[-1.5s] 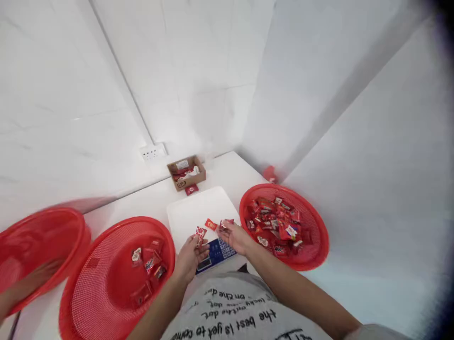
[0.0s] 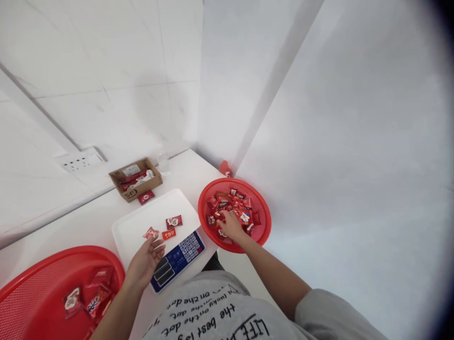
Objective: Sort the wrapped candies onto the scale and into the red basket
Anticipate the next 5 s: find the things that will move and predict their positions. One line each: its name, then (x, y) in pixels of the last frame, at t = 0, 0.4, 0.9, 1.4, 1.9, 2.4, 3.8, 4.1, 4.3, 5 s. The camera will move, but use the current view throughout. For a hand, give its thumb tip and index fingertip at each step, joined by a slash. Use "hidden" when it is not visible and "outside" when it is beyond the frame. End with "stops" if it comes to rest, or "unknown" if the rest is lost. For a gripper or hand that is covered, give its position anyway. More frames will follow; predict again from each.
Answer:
dark red candy with white lettering: hidden hidden hidden hidden (211, 216) (183, 245) (176, 229) stops
left hand: (154, 237)/(159, 237) (168, 248)/(171, 246) (165, 253)/(166, 252) (167, 253)/(168, 252) (176, 253)/(178, 255) unknown
right hand: (216, 220)/(217, 214) (227, 222)/(227, 211) (221, 220)/(221, 213) (210, 225)/(211, 220) (207, 215)/(205, 213) (179, 244)/(179, 241) (204, 219)/(205, 213) (212, 229)/(213, 224) (212, 230)/(212, 226) (217, 219)/(217, 217)

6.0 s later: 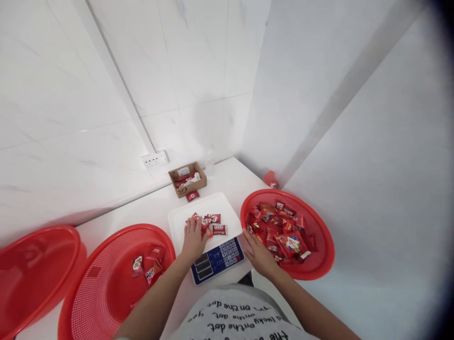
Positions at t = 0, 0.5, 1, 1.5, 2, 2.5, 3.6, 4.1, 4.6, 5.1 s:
red and white patterned candy: (193, 217) (200, 214) (206, 214) (213, 218) (218, 219) stops
dark red candy with white lettering: (219, 230) (223, 231) (212, 237) (206, 236) (200, 234) (194, 233) stops
red plastic basket: (32, 279) (32, 279) (32, 279) (32, 279) (32, 279) (32, 279) hidden (74, 241) (104, 229) (127, 238)
left hand: (208, 232)/(203, 219) (226, 227)/(218, 214) (214, 226)/(209, 212) (217, 232)/(216, 218) (214, 224)/(205, 213) (192, 225)/(187, 214) unknown

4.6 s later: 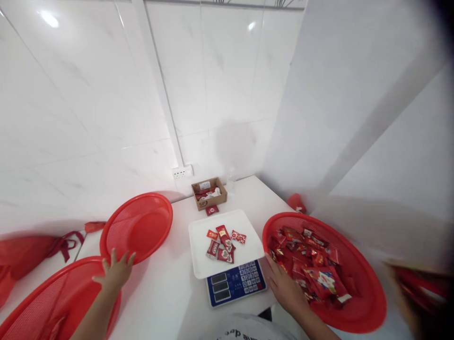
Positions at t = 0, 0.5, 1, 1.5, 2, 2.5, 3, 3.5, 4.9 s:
dark red candy with white emblem: (224, 255) (224, 255) (227, 261) (230, 266) (215, 253) (164, 222) stops
red and white patterned candy: (238, 237) (238, 237) (238, 237) (238, 237) (238, 237) (235, 237) (231, 256) (237, 250) (234, 260)
dark red candy with white lettering: (213, 249) (213, 249) (216, 248) (194, 251) (169, 255) stops
dark red candy with white emblem: (228, 245) (228, 245) (228, 245) (228, 245) (228, 245) (227, 245) (221, 260) (224, 254) (164, 228)
red plastic basket: (138, 228) (154, 240) stops
left hand: (139, 257)/(136, 249) (192, 247)/(190, 238) (223, 249)/(221, 242) (195, 236)/(192, 229) (213, 250)/(215, 257) (199, 251)/(198, 250) (226, 257)/(225, 255) (206, 247)/(208, 247) (193, 229)/(193, 229)
right hand: (273, 276)/(267, 255) (272, 277)/(266, 255) (244, 265)/(235, 248) (234, 267)/(225, 260) (231, 254)/(231, 262) (233, 252)/(228, 241) (227, 263)/(224, 255) (231, 261)/(228, 252) (233, 259)/(233, 254)

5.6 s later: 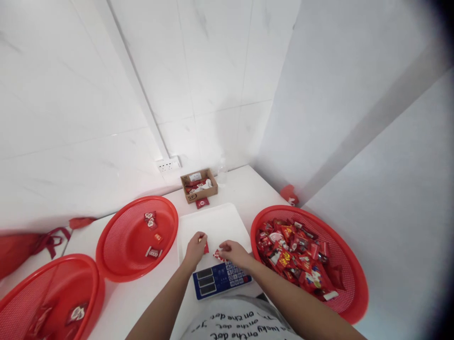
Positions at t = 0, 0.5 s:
red and white patterned candy: (219, 255) (201, 279)
red candy with yellow picture: (205, 246) (197, 294)
left hand: (210, 236)/(208, 234) (203, 261)/(211, 273)
right hand: (218, 252)/(218, 248) (203, 278)/(198, 270)

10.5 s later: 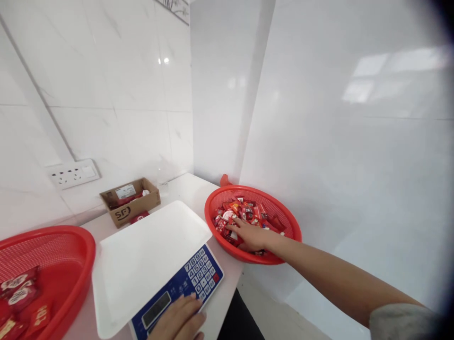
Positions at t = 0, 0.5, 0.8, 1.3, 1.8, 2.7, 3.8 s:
large red printed snack packet: (240, 225) (242, 219) (222, 228) (184, 251) (161, 255) (161, 255) (168, 266)
right hand: (241, 249)/(225, 225) (246, 219)/(236, 208) (228, 226)/(218, 215) (189, 241)/(185, 245) (168, 244)/(161, 245) (182, 244)/(178, 232) (169, 250)/(164, 253)

